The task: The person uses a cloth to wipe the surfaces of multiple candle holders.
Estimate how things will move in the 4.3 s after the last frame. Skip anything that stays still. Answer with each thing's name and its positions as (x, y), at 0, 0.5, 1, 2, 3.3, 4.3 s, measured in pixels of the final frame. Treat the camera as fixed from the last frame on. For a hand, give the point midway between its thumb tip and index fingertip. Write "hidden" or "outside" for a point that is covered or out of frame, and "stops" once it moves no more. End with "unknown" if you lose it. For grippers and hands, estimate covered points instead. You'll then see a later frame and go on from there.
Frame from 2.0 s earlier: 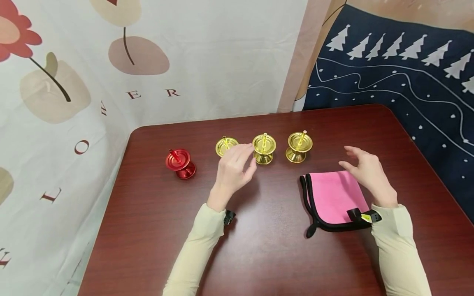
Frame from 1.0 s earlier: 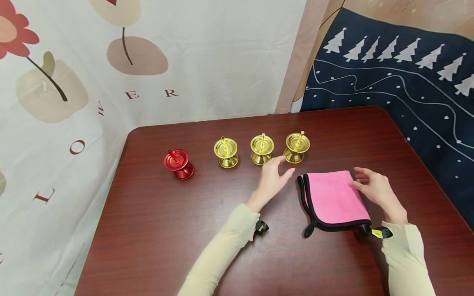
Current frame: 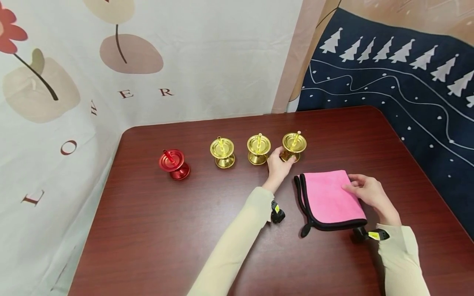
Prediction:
gold candle holder: (293, 148) (293, 148) (293, 148) (295, 150) (293, 161) (273, 158)
pink cloth with black trim: (328, 199) (328, 199) (328, 199) (329, 198) (333, 188) (319, 173)
left hand: (285, 153) (285, 154) (285, 155) (287, 157) (284, 168) (266, 165)
right hand: (339, 183) (339, 184) (339, 187) (341, 186) (340, 162) (325, 156)

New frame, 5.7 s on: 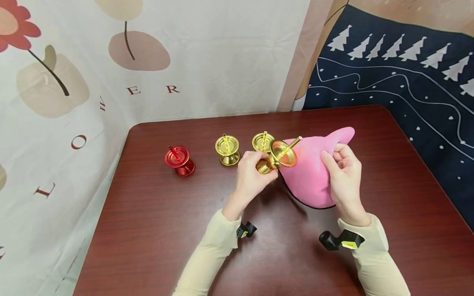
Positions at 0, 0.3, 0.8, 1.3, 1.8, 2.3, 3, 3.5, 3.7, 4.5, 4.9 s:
gold candle holder: (276, 159) (275, 156) (278, 160) (280, 160) (275, 160) (271, 154) (274, 158) (271, 155) (269, 152) stops
pink cloth with black trim: (313, 169) (304, 167) (300, 166) (295, 166) (297, 161) (291, 164) (291, 165) (296, 166) (289, 163) (297, 170) (291, 176)
left hand: (266, 166) (266, 165) (268, 165) (268, 166) (261, 164) (258, 160) (262, 162) (259, 161) (258, 160) (255, 158) (254, 157)
right hand: (319, 151) (306, 159) (293, 155) (293, 154) (304, 146) (294, 152) (291, 151) (295, 152) (284, 158) (296, 156) (302, 147)

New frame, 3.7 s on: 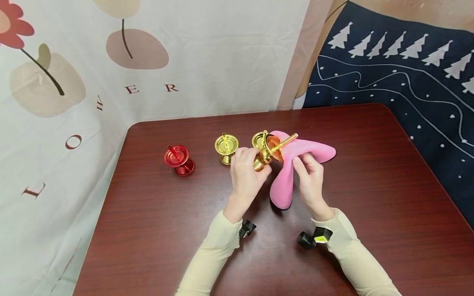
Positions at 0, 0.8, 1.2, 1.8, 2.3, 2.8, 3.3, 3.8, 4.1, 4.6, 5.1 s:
gold candle holder: (269, 152) (267, 152) (266, 150) (268, 152) (264, 151) (274, 157) (271, 155) (269, 155) (277, 162) (275, 159) (267, 149)
pink cloth with black trim: (290, 163) (297, 170) (292, 176) (293, 183) (291, 181) (295, 170) (293, 188) (295, 181) (300, 171) (296, 171) (283, 190)
right hand: (284, 158) (296, 156) (302, 147) (284, 156) (284, 159) (288, 152) (285, 163) (290, 158) (295, 149) (291, 153) (289, 161)

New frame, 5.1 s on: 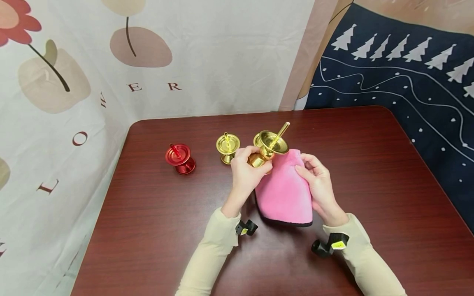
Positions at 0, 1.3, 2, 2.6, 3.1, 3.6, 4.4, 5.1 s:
gold candle holder: (269, 149) (288, 149) (282, 140) (277, 137) (286, 142) (280, 138) stops
pink cloth with black trim: (284, 190) (284, 189) (284, 189) (287, 176) (287, 179) (292, 184) (296, 178) (286, 181)
left hand: (260, 157) (274, 163) (264, 154) (259, 153) (267, 157) (264, 151) stops
right hand: (291, 162) (294, 160) (288, 160) (278, 159) (286, 147) (287, 154) (275, 155) (280, 152)

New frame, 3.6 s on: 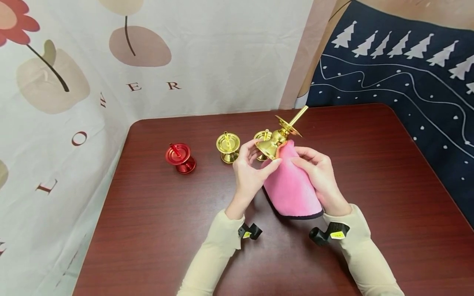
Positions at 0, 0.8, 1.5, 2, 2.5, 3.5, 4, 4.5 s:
gold candle holder: (280, 136) (280, 138) (282, 137) (278, 134) (277, 136) (278, 138) (281, 141) (280, 147)
right hand: (287, 152) (275, 154) (279, 151) (285, 155) (285, 152) (282, 158) (288, 156) (287, 158)

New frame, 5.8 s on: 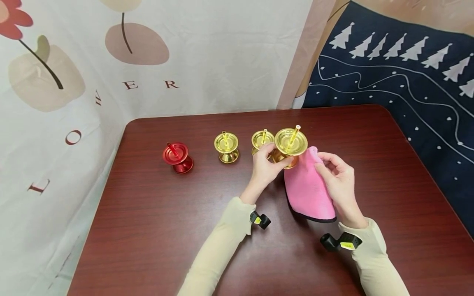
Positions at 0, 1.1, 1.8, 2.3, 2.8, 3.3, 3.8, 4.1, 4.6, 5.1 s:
gold candle holder: (289, 147) (303, 146) stops
pink cloth with black trim: (309, 187) (331, 191) (333, 191) (333, 192) (331, 192) (330, 191) (327, 189) (325, 188) (323, 187) (321, 187)
left hand: (282, 152) (297, 151) (296, 152) (294, 152) (294, 151) (290, 151) (285, 155) (280, 157) (267, 159) (254, 151)
right hand: (309, 160) (339, 165) (340, 165) (340, 166) (339, 166) (337, 165) (334, 165) (331, 163) (328, 163) (325, 162)

